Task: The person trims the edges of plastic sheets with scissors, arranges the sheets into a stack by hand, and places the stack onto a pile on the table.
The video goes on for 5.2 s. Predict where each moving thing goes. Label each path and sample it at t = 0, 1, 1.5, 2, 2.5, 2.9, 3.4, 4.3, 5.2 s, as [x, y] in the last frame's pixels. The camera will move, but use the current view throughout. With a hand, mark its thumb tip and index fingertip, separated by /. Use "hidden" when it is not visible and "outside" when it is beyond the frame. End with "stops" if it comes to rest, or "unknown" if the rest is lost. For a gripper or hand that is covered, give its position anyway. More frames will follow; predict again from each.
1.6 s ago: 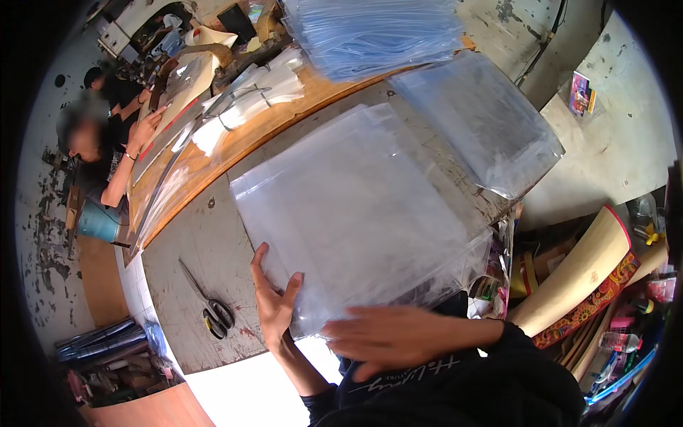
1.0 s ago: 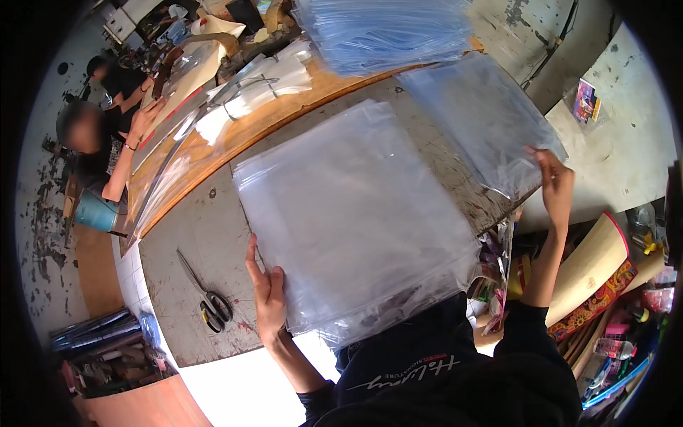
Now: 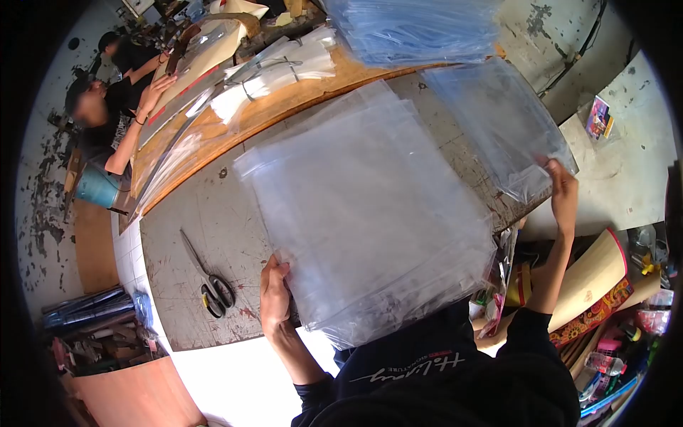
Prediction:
stack of clear plastic sheets: [368, 213] [365, 211] [371, 208] [366, 215] [368, 221] [361, 221] [368, 228] [357, 226] [393, 220]
left hand: [280, 265]/[291, 249] [300, 256]/[300, 247] [255, 253]/[285, 238] [293, 264]/[292, 246] [284, 276]/[291, 281] [276, 255]/[258, 231] [235, 234]/[239, 212] [280, 254]/[255, 231] [318, 158]/[307, 152]
right hand: [550, 163]/[543, 158] [528, 182]/[524, 166] [368, 347]/[356, 312] [512, 197]/[516, 166] [521, 182]/[516, 167] [523, 199]/[522, 164] [570, 138]/[566, 137] [425, 218]/[436, 161] [469, 281]/[492, 249]

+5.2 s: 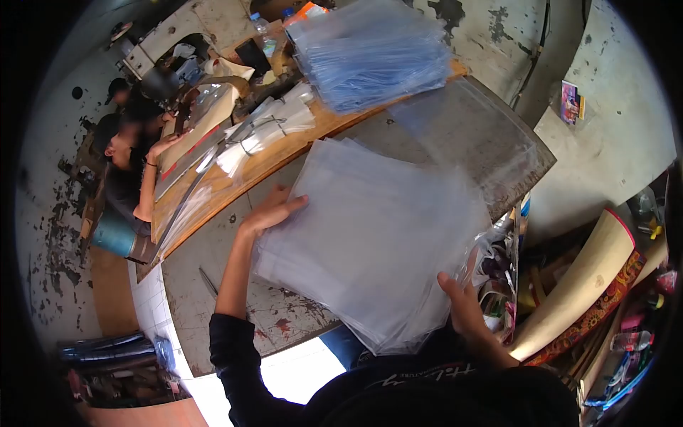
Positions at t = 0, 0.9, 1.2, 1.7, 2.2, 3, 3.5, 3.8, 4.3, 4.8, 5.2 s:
stack of clear plastic sheets: [371, 240] [322, 158] [318, 148] [335, 170] [389, 209] [379, 244] [323, 231] [289, 172] [309, 171] [344, 213] [347, 211]
left hand: [306, 198]/[299, 195] [240, 222]/[220, 204] [234, 205]/[223, 189] [234, 232]/[211, 216] [273, 163]/[301, 167] [382, 343]/[364, 326] [276, 321]/[243, 298] [208, 267]/[189, 246] [240, 256]/[222, 241] [267, 222]/[267, 225] [287, 253]/[282, 237]
right hand: [440, 279]/[470, 252] [436, 177]/[438, 121] [424, 166]/[419, 132] [445, 163]/[457, 143] [376, 310]/[373, 302] [361, 177]/[358, 157] [379, 158]/[367, 138] [393, 148]/[392, 119] [393, 167]/[396, 152] [402, 179]/[407, 173] [411, 187]/[408, 164]

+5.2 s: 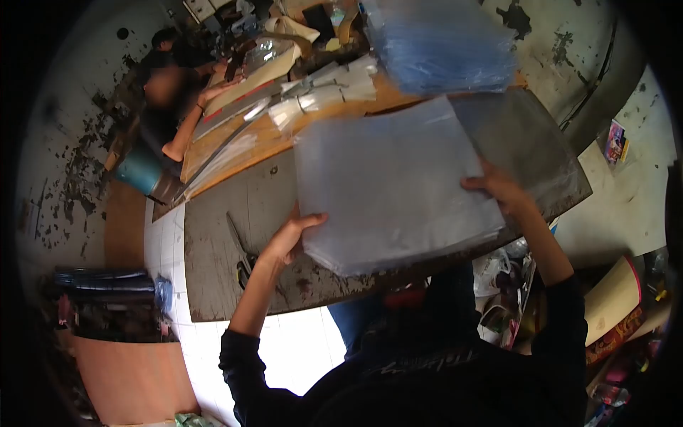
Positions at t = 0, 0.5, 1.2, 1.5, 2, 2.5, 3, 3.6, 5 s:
stack of clear plastic sheets: [393, 187] [403, 49] [431, 24] [437, 25] stops
clear plastic sheet: [518, 144] [518, 144] [518, 144] [518, 144] [518, 144] [518, 144] [518, 144] [559, 24] [443, 23]
left hand: [327, 213]/[322, 197] [283, 72]/[264, 47] outside/[366, 11] outside/[386, 9] [375, 110]/[375, 116] [396, 317]/[396, 274] [342, 311]/[327, 280] [344, 305]/[329, 269] [330, 312]/[324, 300]
right hand: [462, 178]/[460, 156] [518, 41]/[505, 11] [493, 5]/[490, 15] outside/[473, 6] [543, 98]/[545, 111] [543, 139]/[555, 134] [538, 236]/[536, 204] unknown

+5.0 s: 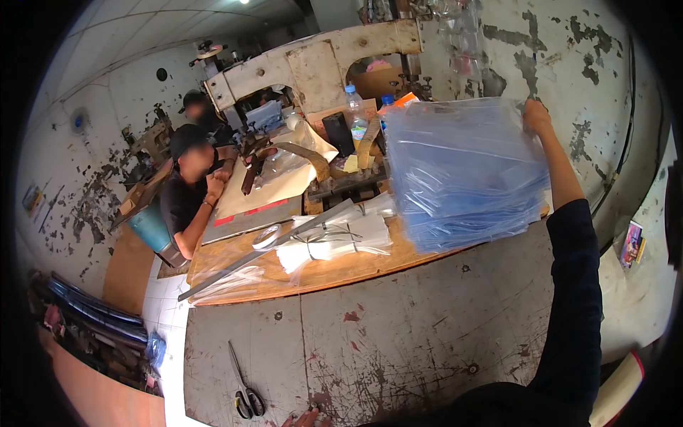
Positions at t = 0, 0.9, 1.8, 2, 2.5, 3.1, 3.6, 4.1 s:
left hand: outside outside/[325, 417] outside/[321, 419] outside/[321, 418] [327, 410]/[318, 373] outside/[330, 425] outside/[333, 423] outside/[331, 423]
right hand: [521, 114]/[528, 108] [512, 175]/[475, 161] unknown

